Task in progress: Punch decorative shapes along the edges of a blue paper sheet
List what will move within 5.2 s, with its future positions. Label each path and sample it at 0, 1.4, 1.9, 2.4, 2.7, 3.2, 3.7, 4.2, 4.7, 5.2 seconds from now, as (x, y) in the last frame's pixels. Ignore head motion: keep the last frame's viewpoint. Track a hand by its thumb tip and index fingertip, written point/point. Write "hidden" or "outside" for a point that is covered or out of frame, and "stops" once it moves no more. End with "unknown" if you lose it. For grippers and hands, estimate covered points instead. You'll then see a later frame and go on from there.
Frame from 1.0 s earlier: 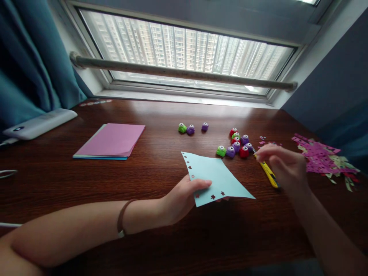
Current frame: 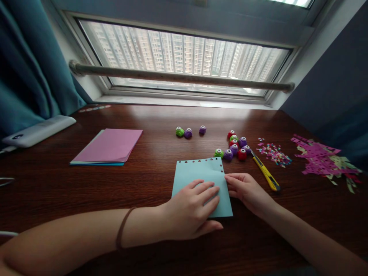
small purple craft punch: (202, 130) (199, 132) (201, 133) (225, 169) (229, 165) (229, 171) (225, 175) (224, 176) (223, 178) (218, 180)
left hand: (222, 229)/(222, 201) (216, 222)/(216, 195) (216, 222)/(216, 196) (215, 204)/(212, 168) (215, 202)/(211, 168) stops
right hand: (224, 176)/(217, 180) (202, 133)/(199, 124) (205, 137)/(202, 133) (232, 169)/(226, 163) (232, 172)/(227, 161) (229, 176)/(227, 168) (226, 180)/(223, 174) (224, 182)/(222, 175) (225, 184)/(221, 177) (222, 185)/(219, 177)

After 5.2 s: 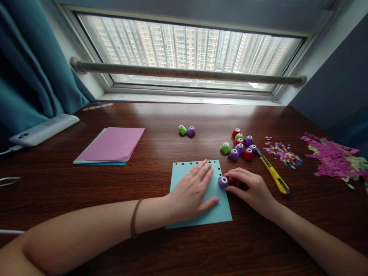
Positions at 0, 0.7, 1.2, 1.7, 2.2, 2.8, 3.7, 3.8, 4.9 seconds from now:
left hand: (219, 201)/(215, 170) (220, 220)/(212, 216) (218, 253)/(196, 247) (218, 256)/(196, 249) (219, 254)/(197, 247) (219, 255)/(197, 248) (221, 213)/(225, 174) (221, 211)/(226, 175) (222, 211)/(225, 180)
right hand: (227, 187)/(224, 179) (232, 179)/(230, 171) (239, 167)/(241, 178) (237, 169)/(238, 179) (237, 169)/(237, 179) (236, 170)/(237, 179) (234, 170)/(235, 179) (234, 171)/(235, 180) (207, 149)/(206, 148)

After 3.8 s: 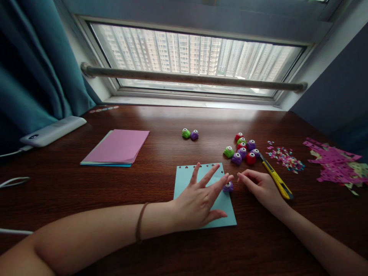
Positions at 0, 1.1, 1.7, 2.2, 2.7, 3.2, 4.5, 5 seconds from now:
small purple craft punch: (228, 186) (227, 188) hidden hidden (227, 188) (234, 176) hidden (241, 166)
left hand: (225, 215)/(230, 179) (226, 214)/(229, 183) (230, 225)/(228, 188) (229, 225)/(228, 185) (222, 222)/(229, 182) stops
right hand: (237, 174)/(238, 184) (211, 152)/(210, 152) (214, 155)/(212, 158) (213, 154)/(210, 157) (224, 179)/(219, 167) (236, 179)/(230, 162) (235, 175)/(235, 178) (307, 139)/(308, 140)

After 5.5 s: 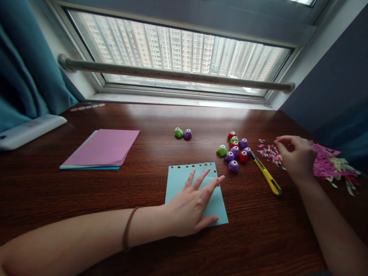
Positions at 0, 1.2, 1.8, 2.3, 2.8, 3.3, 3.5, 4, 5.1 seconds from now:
small purple craft punch: (187, 135) (187, 135) (187, 135) (187, 135) (187, 135) (186, 134) (192, 135) (231, 176) (229, 186)
right hand: (277, 141)/(277, 142) (236, 167)/(228, 167) (240, 164)/(231, 164) (237, 164)/(231, 163) (219, 155)/(214, 153) (182, 138)/(185, 134) (189, 140)/(189, 134) (231, 183)/(228, 173) (230, 192)/(225, 183)

